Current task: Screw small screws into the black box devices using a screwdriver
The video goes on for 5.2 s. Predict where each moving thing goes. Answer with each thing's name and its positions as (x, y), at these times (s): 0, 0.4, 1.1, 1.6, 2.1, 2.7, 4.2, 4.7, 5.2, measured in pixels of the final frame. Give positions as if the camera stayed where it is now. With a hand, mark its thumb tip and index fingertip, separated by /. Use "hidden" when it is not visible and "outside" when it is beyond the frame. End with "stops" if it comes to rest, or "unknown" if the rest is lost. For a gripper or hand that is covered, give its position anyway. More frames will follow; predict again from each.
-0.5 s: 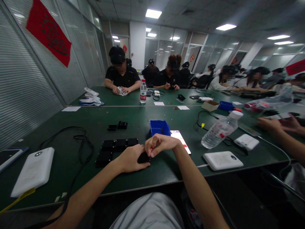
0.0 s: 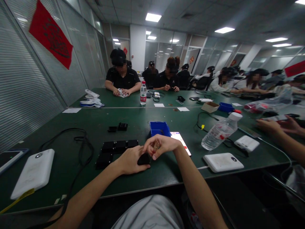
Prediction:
screwdriver with amber handle: (155, 148) (151, 148) (151, 145) (151, 146) (150, 145) (155, 148) (151, 146) (151, 145) (153, 146)
left hand: (148, 166)/(148, 154) (147, 165)/(148, 154) (148, 165)/(149, 154) (148, 165)/(150, 152) (148, 165)/(149, 155) (148, 165)/(149, 153) (149, 165)/(148, 157) (150, 164)/(151, 160) (150, 164)/(151, 160)
right hand: (156, 163)/(143, 153) (153, 158)/(143, 153) (151, 156)/(147, 155) (152, 157)/(145, 150) (152, 154)/(147, 154) (155, 160)/(146, 153) (153, 153)/(145, 152) (152, 156)/(146, 155) (153, 158)/(144, 150)

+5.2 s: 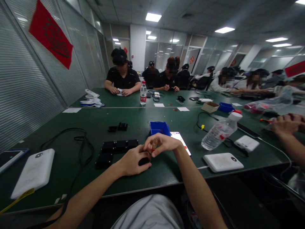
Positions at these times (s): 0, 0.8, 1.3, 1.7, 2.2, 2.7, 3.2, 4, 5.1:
screwdriver with amber handle: (153, 146) (153, 147) (154, 134) (157, 127) stops
left hand: (150, 164)/(151, 160) (150, 164)/(151, 161) (150, 164)/(151, 163) (148, 166)/(151, 161) (148, 166)/(152, 159) (140, 165)/(152, 159) (141, 168)/(154, 159) (147, 169)/(154, 159) (147, 170)/(153, 157)
right hand: (153, 158)/(144, 150) (154, 158)/(147, 150) (150, 136)/(152, 130) (153, 126)/(155, 123) (156, 122)/(159, 121) stops

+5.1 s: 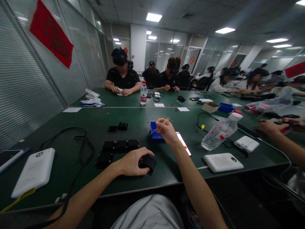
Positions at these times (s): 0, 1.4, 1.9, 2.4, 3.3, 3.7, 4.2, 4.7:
screwdriver with amber handle: (160, 126) (153, 147) (153, 152) stops
left hand: (147, 170)/(154, 157) (150, 170)/(148, 159) stops
right hand: (155, 122)/(158, 123) (144, 143)/(142, 142) (147, 153)/(146, 152) (153, 157)/(146, 154) (151, 155)/(144, 152) (150, 154)/(144, 151) (148, 151)/(143, 146) (152, 129)/(150, 128)

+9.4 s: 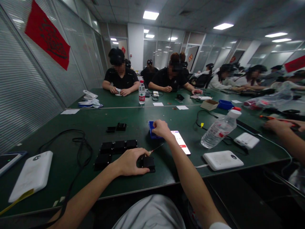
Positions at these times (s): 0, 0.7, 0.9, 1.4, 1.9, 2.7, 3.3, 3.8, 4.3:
left hand: (147, 170)/(149, 158) (150, 166)/(150, 154) (146, 155)/(146, 148) (141, 145)/(141, 145) (141, 146)/(142, 146) (141, 145)/(140, 149) (142, 149)/(141, 153) (146, 152)/(144, 154) (149, 168)/(150, 156)
right hand: (154, 131)/(153, 130) (149, 135)/(154, 130) (146, 141)/(151, 134) (142, 146)/(146, 138) (143, 147)/(146, 139) (144, 148)/(140, 142) (146, 152)/(142, 146) (148, 153)/(144, 146) (156, 156)/(155, 144)

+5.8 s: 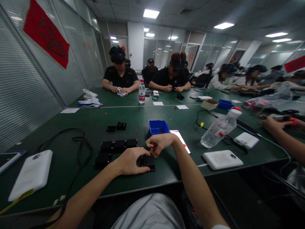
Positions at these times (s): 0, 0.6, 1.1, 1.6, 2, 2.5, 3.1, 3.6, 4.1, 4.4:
right hand: (155, 161)/(153, 146) (155, 162)/(152, 146) (155, 162)/(152, 146) (155, 162)/(152, 147) (155, 162)/(151, 149) (153, 160)/(143, 150) (151, 158)/(147, 153) (146, 149)/(147, 149) (148, 139)/(145, 142) (148, 137)/(147, 140)

